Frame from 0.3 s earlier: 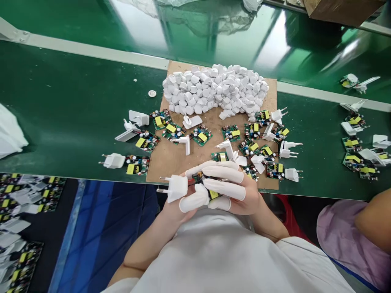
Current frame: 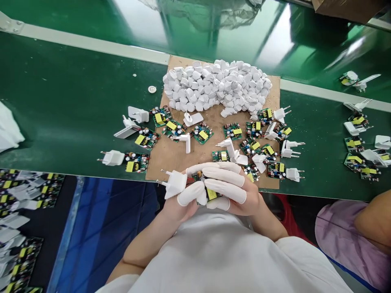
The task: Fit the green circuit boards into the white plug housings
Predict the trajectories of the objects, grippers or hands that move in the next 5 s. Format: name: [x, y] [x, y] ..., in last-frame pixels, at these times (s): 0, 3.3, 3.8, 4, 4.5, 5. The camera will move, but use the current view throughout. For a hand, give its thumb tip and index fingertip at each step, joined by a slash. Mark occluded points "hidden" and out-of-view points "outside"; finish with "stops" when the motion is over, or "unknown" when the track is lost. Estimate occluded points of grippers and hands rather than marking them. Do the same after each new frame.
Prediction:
green circuit board with white plug: [205, 186] [208, 186] [233, 176] [293, 20] [141, 23] [141, 23]
left hand: [213, 184]/[211, 159] [210, 189]/[212, 169] [210, 171]/[223, 155] [190, 185]/[216, 158] [203, 188]/[211, 168] [209, 168]/[224, 157]
right hand: [210, 206]/[199, 185] [201, 205]/[198, 179] [245, 156]/[219, 157] [275, 34]/[265, 48] [246, 38]/[243, 41] [254, 89]/[242, 81]

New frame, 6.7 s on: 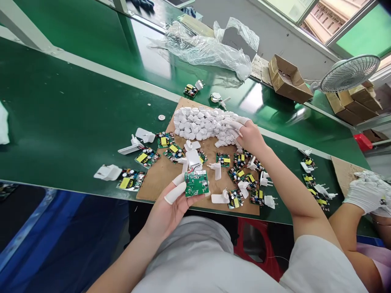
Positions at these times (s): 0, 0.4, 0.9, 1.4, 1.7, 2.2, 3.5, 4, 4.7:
green circuit board with white plug: [197, 183] [199, 185] [206, 187] [207, 192] [211, 195] [212, 198] [208, 197] stops
soft white pad: hidden hidden [209, 190] [209, 196] [213, 200] [214, 203] [208, 200] [211, 199] [210, 197]
left hand: [186, 178]/[193, 173] [192, 180]/[194, 175] [209, 192]/[203, 178] [213, 194]/[206, 183] [214, 197]/[212, 184] [211, 198]/[214, 186] [207, 191]/[212, 185] [212, 200]/[216, 192] [209, 195]/[219, 182]
right hand: [234, 132]/[226, 126] [226, 180]/[222, 178] [211, 205]/[212, 184] [204, 202]/[207, 184] [207, 207]/[215, 186] [208, 205]/[214, 195] unknown

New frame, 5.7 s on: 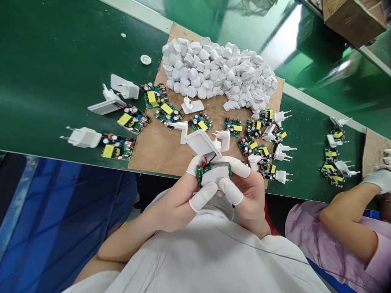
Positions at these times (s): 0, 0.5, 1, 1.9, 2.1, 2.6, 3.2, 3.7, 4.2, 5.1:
left hand: [213, 184]/[223, 158] [215, 172]/[225, 151] [213, 175]/[226, 152] [216, 185]/[227, 155] [215, 181]/[229, 154] [216, 171]/[225, 155] [222, 188]/[229, 157] [214, 166]/[224, 151] [213, 170]/[226, 152] [209, 171]/[222, 150]
right hand: [216, 181]/[214, 162] [212, 180]/[216, 163] [211, 182]/[217, 169] [219, 176]/[214, 161] [215, 176]/[215, 163] [213, 191]/[208, 160] [213, 175]/[216, 165] [212, 185]/[210, 159] [219, 185]/[211, 158] [208, 189]/[207, 158]

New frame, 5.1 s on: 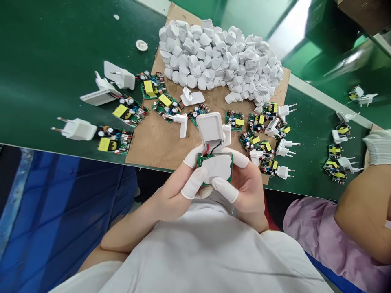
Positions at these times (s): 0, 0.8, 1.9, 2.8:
green circuit board with white plug: [214, 167] [219, 168] [186, 141] [213, 153]
left hand: [209, 166]/[223, 145] [214, 174]/[217, 148] [169, 137]/[180, 132] [215, 162]/[205, 152]
right hand: [208, 185]/[207, 153] [213, 166]/[212, 159] [239, 104]/[226, 106] [220, 163]/[202, 162]

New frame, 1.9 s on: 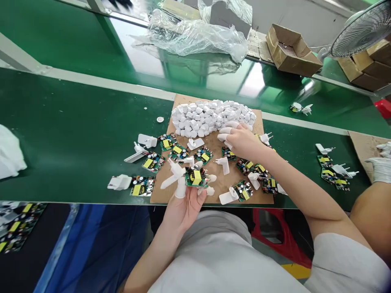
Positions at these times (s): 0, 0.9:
green circuit board with white plug: [196, 177] [216, 182]
left hand: [185, 176]/[191, 171] [219, 188]/[210, 182]
right hand: [229, 141]/[220, 143] [219, 186]/[210, 188]

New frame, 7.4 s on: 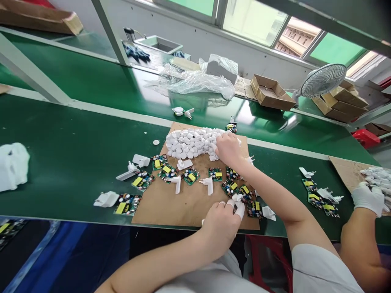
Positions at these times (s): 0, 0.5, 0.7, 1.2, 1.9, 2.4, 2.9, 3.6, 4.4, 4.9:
green circuit board with white plug: [232, 209] [187, 202] [187, 199] [191, 195] [194, 199] [195, 202] [196, 203] [192, 204] [197, 208] [195, 207]
soft white pad: hidden hidden hidden hidden [198, 203] [198, 210] [199, 211] [195, 211] [199, 212] [198, 210]
left hand: [232, 218]/[241, 204] [186, 193]/[190, 188] [181, 190]/[189, 185] [189, 196]/[195, 187] [188, 198]/[194, 191] [187, 203]/[194, 192] [194, 213]/[196, 194] [194, 208]/[198, 197] [204, 215]/[207, 198] [196, 209]/[205, 194]

